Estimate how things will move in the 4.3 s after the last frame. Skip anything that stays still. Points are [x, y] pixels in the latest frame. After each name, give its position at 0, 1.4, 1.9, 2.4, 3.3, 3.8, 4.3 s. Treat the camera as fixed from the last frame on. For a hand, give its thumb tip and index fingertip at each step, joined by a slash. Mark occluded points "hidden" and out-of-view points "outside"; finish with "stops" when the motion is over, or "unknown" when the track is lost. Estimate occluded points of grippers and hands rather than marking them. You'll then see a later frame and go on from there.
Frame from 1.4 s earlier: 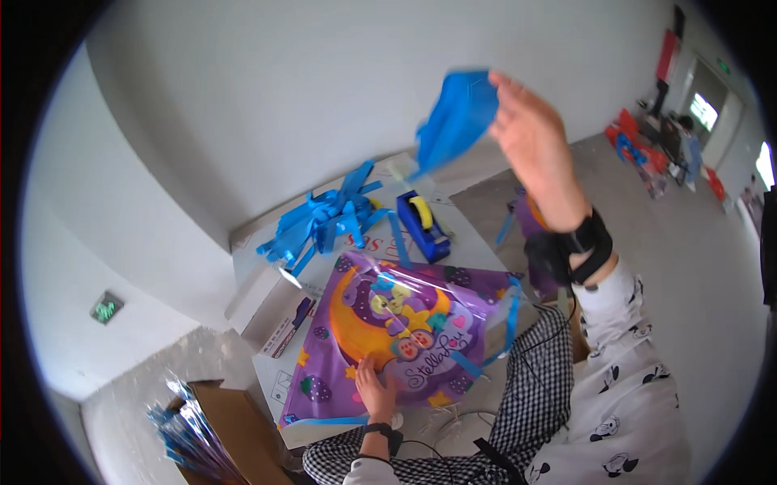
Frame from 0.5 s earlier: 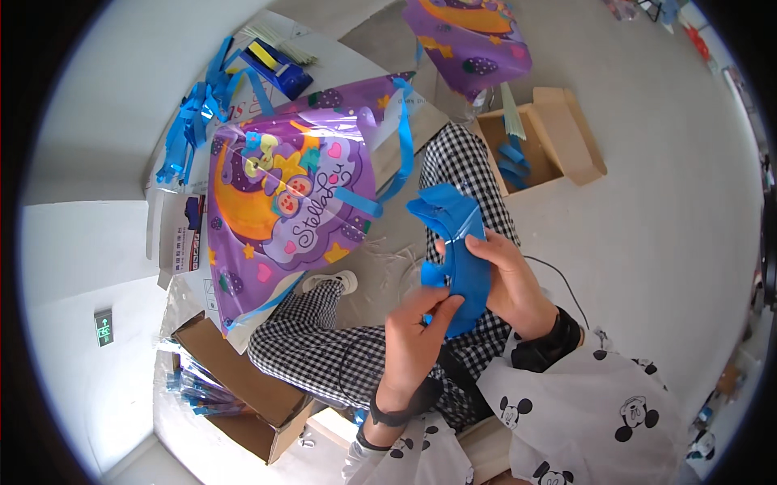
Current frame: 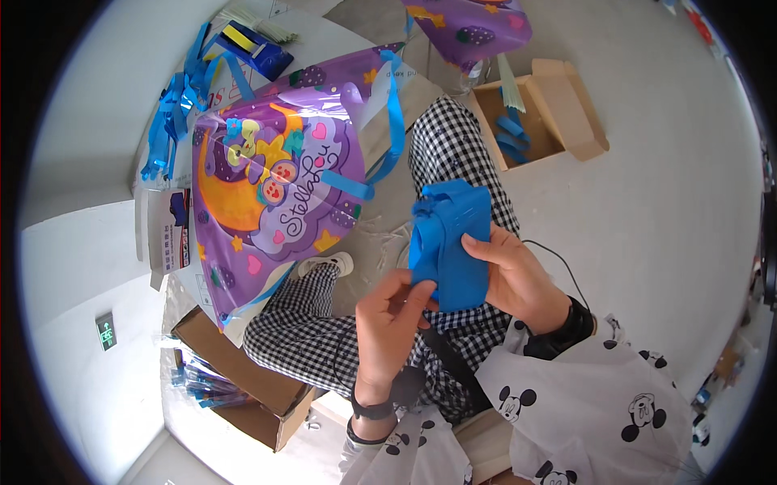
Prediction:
blue plastic ribbon strips: [452, 246] [358, 281] [367, 270] [391, 256] [377, 266] [366, 289] [370, 290]
loose bunch of blue ribbon: hidden [548, 195] [579, 98] [507, 138] [488, 110] hidden hidden
left hand: [433, 290]/[427, 280] [331, 316]/[321, 315] [349, 293]/[339, 300] [381, 288]/[367, 300] [385, 296]/[369, 294] [417, 351]/[410, 345] [410, 350]/[402, 343]
right hand: [468, 232]/[444, 223] [610, 159]/[595, 143] [588, 100]/[584, 98] [517, 158]/[520, 163] [490, 209]/[472, 232] [332, 280]/[321, 261] [335, 283]/[320, 270]

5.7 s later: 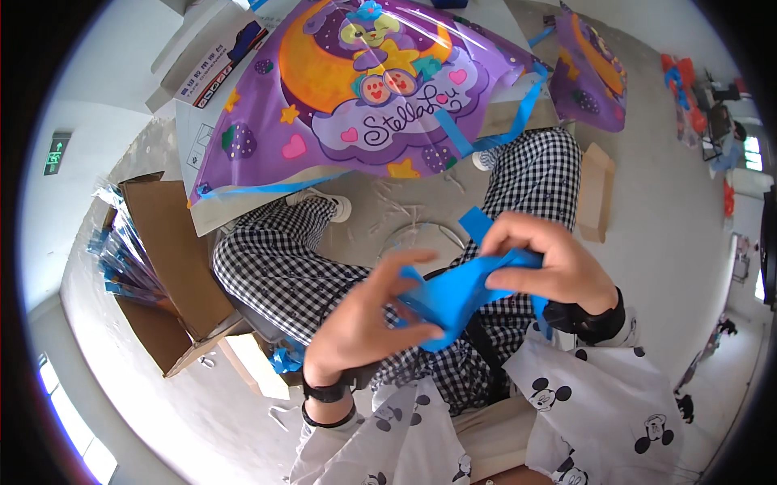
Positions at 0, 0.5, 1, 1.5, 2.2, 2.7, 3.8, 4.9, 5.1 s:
blue plastic ribbon strips: [455, 295] [471, 266] [407, 248] [462, 263] [475, 263] [461, 268] [476, 289] [473, 256] [498, 216]
left hand: [439, 326]/[429, 273] [426, 254]/[471, 228] [407, 247]/[409, 227] [430, 280]/[444, 276] [450, 286]/[447, 276] [462, 291]/[447, 289] [452, 292]/[456, 292] [446, 258]/[444, 266] [398, 237]/[390, 219]
right hand: [492, 284]/[486, 253] [493, 285]/[488, 268] [470, 287]/[459, 231] [478, 217]/[449, 213] [520, 229]/[493, 239] [467, 278]/[474, 268] [474, 291]/[473, 276] [488, 260]/[487, 246] [521, 216]/[522, 205]

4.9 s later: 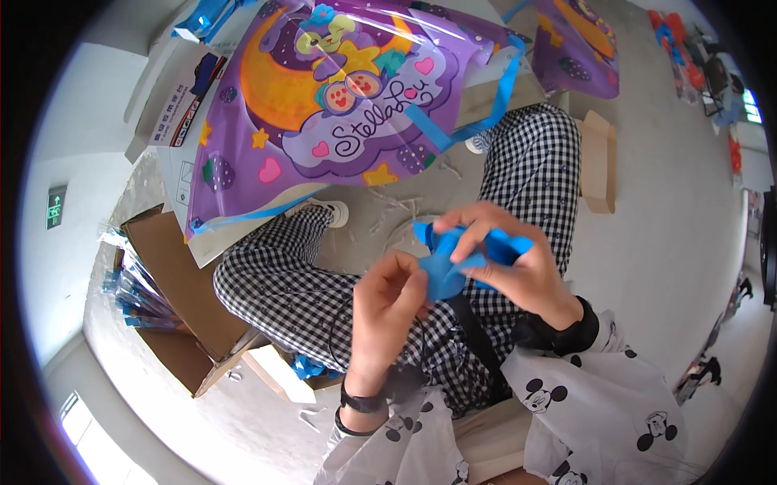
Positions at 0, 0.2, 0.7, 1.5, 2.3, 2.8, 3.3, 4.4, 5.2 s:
blue plastic ribbon strips: [447, 267] [468, 222] [458, 199] [464, 191] [485, 217] [647, 210] [638, 197] [458, 182] [431, 150]
left hand: [421, 270]/[422, 278] [376, 250]/[365, 233] [430, 216]/[418, 202] [393, 162]/[372, 130] [439, 211]/[442, 158] [403, 267]/[399, 250] [351, 236]/[354, 237] [385, 211]/[387, 186] [405, 192]/[424, 158]
right hand: [461, 271]/[458, 258] [494, 218]/[494, 206] [468, 203]/[471, 186] [472, 191]/[476, 189] [505, 237]/[506, 232] [696, 202]/[692, 191] [714, 160]/[702, 138] [465, 163]/[464, 165] [440, 157]/[437, 152]

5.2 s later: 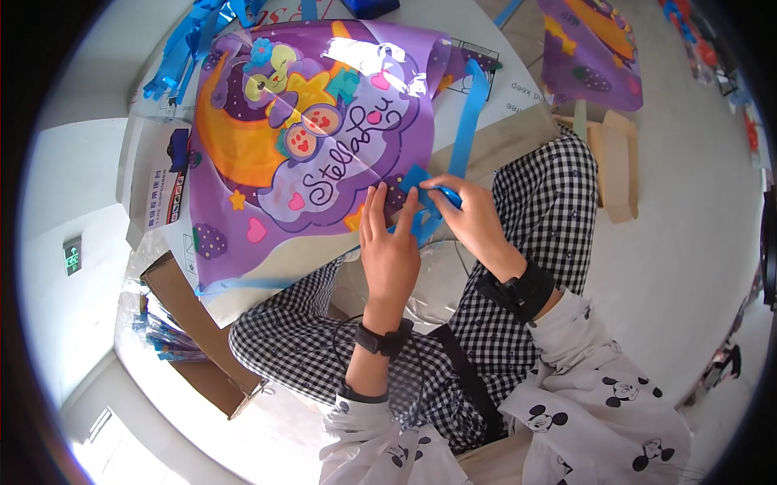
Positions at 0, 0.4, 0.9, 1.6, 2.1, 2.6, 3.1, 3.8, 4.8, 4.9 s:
right hand: [431, 192]/[428, 185] [431, 196]/[425, 182] [434, 199]/[424, 182] [432, 200]/[420, 182] [429, 207]/[420, 186] [424, 209]/[413, 189] [424, 209]/[413, 189] [423, 213]/[413, 190] [427, 204]/[416, 186] [428, 202]/[415, 186]

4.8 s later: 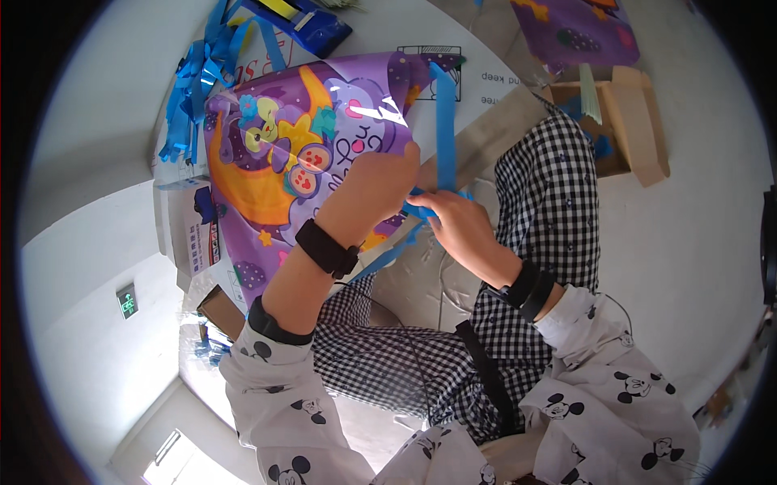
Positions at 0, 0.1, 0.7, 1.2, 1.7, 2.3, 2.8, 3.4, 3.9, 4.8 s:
blue plastic ribbon strips: [419, 206] [419, 207] [417, 205] [413, 200] [412, 197] [489, 266] [422, 330] [401, 364] [402, 383] [409, 392]
left hand: [399, 180]/[404, 161] [400, 177]/[405, 161] [403, 171]/[407, 159] [387, 168]/[372, 141] [394, 184]/[373, 181] [397, 175]/[379, 177] [415, 348]/[406, 325] [407, 373]/[396, 367] [392, 391]/[400, 386] [401, 394]/[410, 387]
right hand: [428, 213]/[414, 199] [428, 212]/[413, 199] [428, 211]/[412, 199] [429, 208]/[415, 197] [429, 206]/[417, 193] [477, 237]/[466, 238] [413, 340]/[418, 324] [408, 376]/[409, 371] [415, 397]/[411, 391] [416, 403]/[409, 395]

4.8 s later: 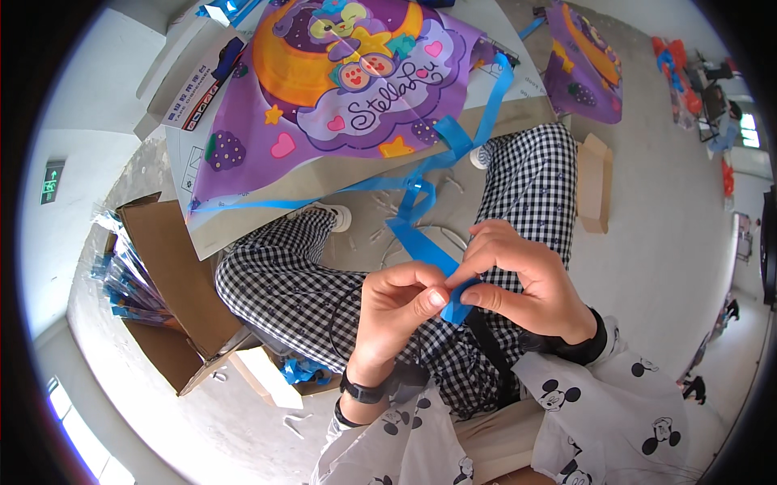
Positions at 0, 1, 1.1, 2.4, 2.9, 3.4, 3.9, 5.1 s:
blue plastic ribbon strips: [454, 289] [447, 204] [447, 198] [420, 165] stops
left hand: [443, 291]/[445, 291] [420, 223]/[413, 200] [428, 210]/[418, 186] [409, 160]/[396, 142] stops
right hand: [461, 304]/[458, 289] [461, 201]/[463, 193] [456, 198]/[460, 189] [427, 168]/[421, 154] [434, 178]/[424, 153] stops

